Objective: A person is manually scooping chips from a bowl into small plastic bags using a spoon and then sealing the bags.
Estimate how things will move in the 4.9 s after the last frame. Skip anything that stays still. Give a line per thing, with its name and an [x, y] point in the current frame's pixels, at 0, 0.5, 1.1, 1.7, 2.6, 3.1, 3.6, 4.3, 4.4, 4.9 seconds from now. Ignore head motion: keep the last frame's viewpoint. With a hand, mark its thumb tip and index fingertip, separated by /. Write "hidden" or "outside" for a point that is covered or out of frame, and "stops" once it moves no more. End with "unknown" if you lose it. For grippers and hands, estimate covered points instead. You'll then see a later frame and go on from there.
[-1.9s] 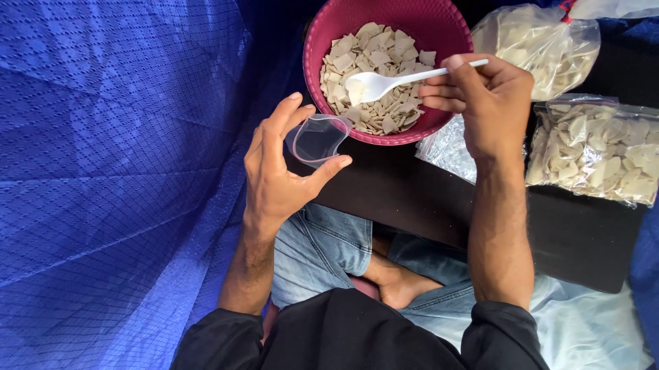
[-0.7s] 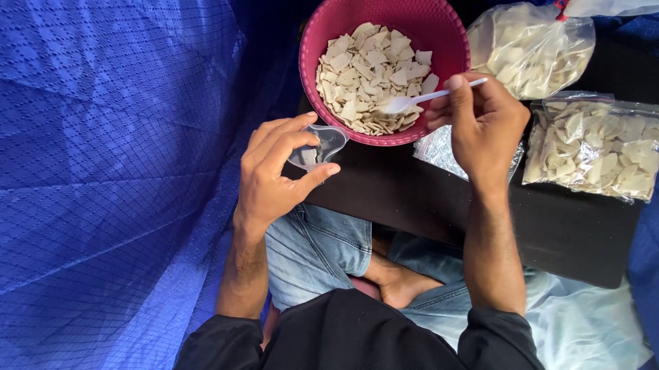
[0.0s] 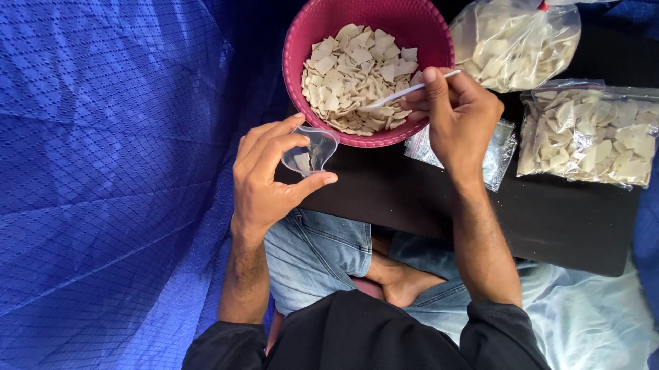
white plastic spoon: [405, 92] [421, 92] [401, 89] [373, 92] [384, 105] [372, 114] [370, 135] [386, 111] [392, 107] [383, 115]
small clear zip bag: [310, 151] [316, 156] [310, 151] [309, 152] [299, 151] [285, 147] stops
left hand: [336, 178]/[307, 145] [338, 184]/[313, 145] [329, 176]/[306, 142] [330, 180]/[303, 143] [316, 178]/[303, 170] [304, 182]/[296, 172] [300, 178]/[293, 174] [301, 171]/[298, 173] stops
right hand: [428, 73]/[421, 83] [431, 77]/[431, 80] [423, 74]/[419, 74] [402, 82]/[394, 84] [415, 104]/[407, 97] [398, 113]/[392, 108] [397, 146]/[388, 136] [431, 107]/[414, 107] [426, 106]/[411, 102] [421, 108]/[404, 107]

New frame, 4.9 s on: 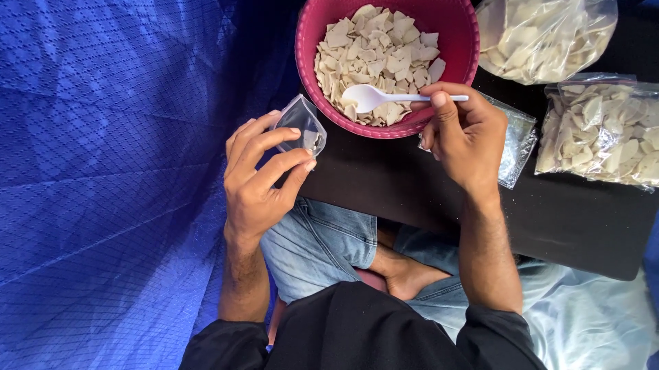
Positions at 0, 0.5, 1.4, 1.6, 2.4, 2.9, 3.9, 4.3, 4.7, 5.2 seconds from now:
white plastic spoon: [399, 98] [418, 102] [407, 111] [410, 105] [406, 106] [399, 110] [387, 101] [408, 100] [420, 101] [391, 107]
small clear zip bag: [300, 127] [321, 130] [301, 120] [300, 123] [311, 130] [311, 131] [309, 128] [313, 129] [311, 133] [303, 142]
left hand: [314, 156]/[312, 157] [332, 161]/[332, 155] [311, 151]/[310, 151] [310, 155]/[309, 152] [321, 158]/[320, 158] [323, 160]/[321, 158] [321, 154]/[319, 155] [325, 152]/[321, 155] [320, 164]/[318, 161] [312, 161]/[308, 163]
right hand: [441, 91]/[423, 90] [480, 97]/[462, 95] [435, 109]/[429, 109] [432, 108]/[432, 103] [424, 112]/[422, 104] [438, 108]/[428, 107] [433, 98]/[416, 99] [472, 102]/[450, 98] [470, 110]/[459, 102] [433, 103]/[418, 103]

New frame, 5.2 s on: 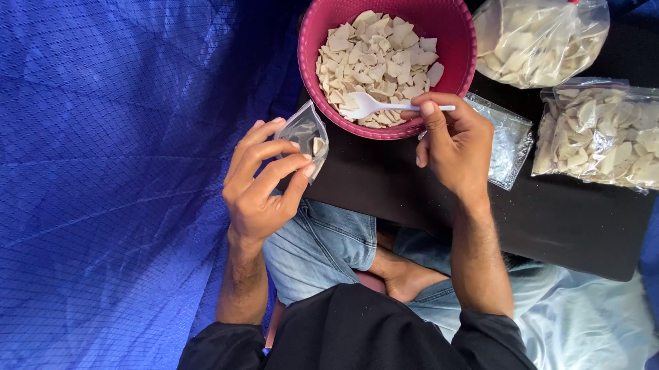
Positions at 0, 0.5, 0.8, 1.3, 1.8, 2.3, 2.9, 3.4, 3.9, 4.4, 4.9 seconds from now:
white plastic spoon: [391, 106] [424, 108] [426, 105] [407, 111] [398, 110] [391, 117] [400, 110] [419, 124] [401, 109] [406, 117] [424, 122]
small clear zip bag: [305, 139] [323, 132] [320, 136] [314, 140] [316, 136] [315, 136] [319, 137] [326, 140] [308, 142] [314, 141] [324, 146]
left hand: [314, 158]/[310, 160] [334, 162]/[331, 160] [329, 167]/[326, 164] [320, 166]/[316, 163] [324, 166]/[322, 166] [324, 168]/[320, 167] [330, 169]/[328, 168] [333, 170]/[334, 168] [319, 172]/[317, 172] [324, 171]/[320, 174] [334, 175]/[335, 179]
right hand: [432, 101]/[418, 102] [489, 115]/[475, 107] [475, 117]/[466, 106] [425, 120]/[423, 112] [427, 117]/[422, 112] [414, 125]/[408, 117] [449, 107]/[436, 105] [475, 148]/[471, 133] [421, 115]/[417, 108] [448, 114]/[437, 111] [491, 130]/[477, 124]

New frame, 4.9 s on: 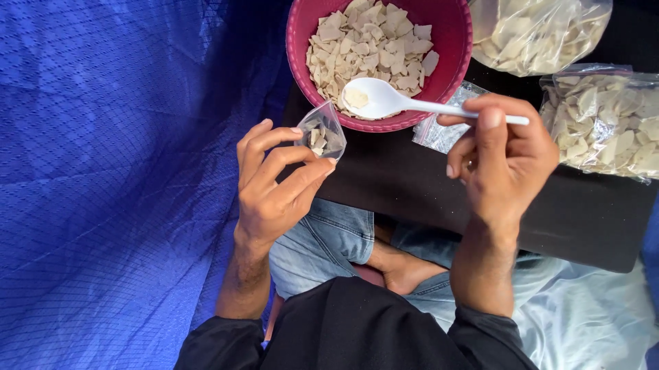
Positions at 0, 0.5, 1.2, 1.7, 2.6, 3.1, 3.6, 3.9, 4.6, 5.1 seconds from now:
white plastic spoon: [422, 106] [408, 91] [399, 100] [403, 98] [404, 88] [396, 96] [415, 125] [428, 122] [414, 88] [414, 88]
small clear zip bag: [320, 133] [302, 128] [304, 127] [320, 134] [293, 120] [282, 124] [312, 151] [323, 160] [358, 198] [471, 169]
left hand: [331, 163]/[331, 166] [312, 157]/[309, 164] [314, 156]/[312, 160] [329, 162]/[328, 170] [298, 140]/[299, 139] [282, 137]/[282, 139] [315, 168]/[298, 148] [324, 179]/[301, 156] [340, 199]/[329, 193] [441, 249]/[417, 153]
right hand: [491, 111]/[477, 106] [436, 91]/[431, 88] [439, 97]/[430, 95] [454, 96]/[440, 94] [430, 87]/[418, 87] [441, 90]/[427, 90] [486, 147]/[477, 138] [491, 159]/[484, 145] [442, 185]/[462, 149] [448, 221]/[461, 204]

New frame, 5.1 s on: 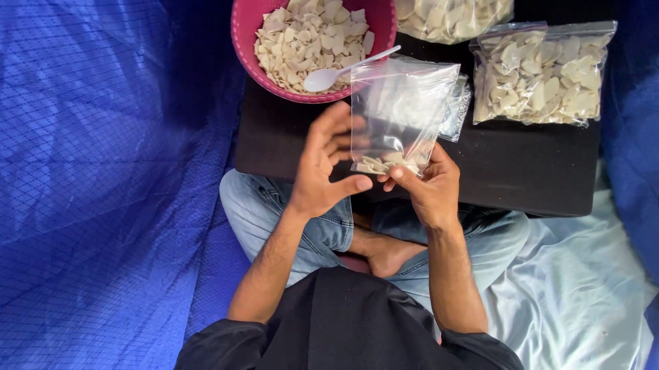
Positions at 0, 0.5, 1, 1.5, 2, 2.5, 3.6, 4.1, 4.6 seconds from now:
small clear zip bag: [399, 118] [420, 120] [428, 128] [443, 125] [446, 138] [441, 145] [436, 139] [426, 141] [408, 149]
left hand: [376, 182]/[342, 106] [405, 155]/[401, 135] [407, 163]/[407, 134] [407, 169]/[404, 142] [412, 179]/[408, 142] [410, 175]/[409, 148] [417, 166]/[419, 148] [412, 172]/[412, 145] [407, 163]/[407, 137]
right hand: [390, 168]/[402, 154] [409, 166]/[417, 154] [416, 168]/[421, 163] [415, 170]/[419, 158] [419, 169]/[422, 164] [416, 174]/[426, 154] [418, 170]/[425, 157] [416, 172]/[433, 148] [416, 174]/[428, 155]

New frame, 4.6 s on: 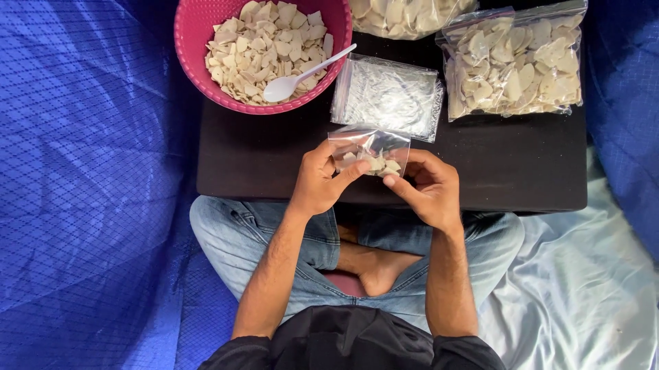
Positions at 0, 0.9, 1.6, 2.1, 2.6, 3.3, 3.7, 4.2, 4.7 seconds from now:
small clear zip bag: [369, 152] [378, 148] [373, 145] [399, 155] [422, 151] [365, 167] [356, 177] [302, 156] [242, 156]
left hand: [369, 168]/[366, 140] [374, 173]/[367, 138] [373, 179]/[369, 139] [380, 186]/[377, 143] [379, 173]/[360, 123] [363, 179]/[362, 160] [357, 184]/[357, 168] [349, 171]/[263, 131] [272, 153]/[240, 136]
right hand: [381, 178]/[391, 156] [397, 167]/[404, 156] [399, 171]/[400, 165] [402, 175]/[403, 171] [404, 178]/[417, 174] [384, 191]/[393, 170] [371, 168]/[372, 163] [313, 172]/[317, 167] [265, 191]/[258, 136]

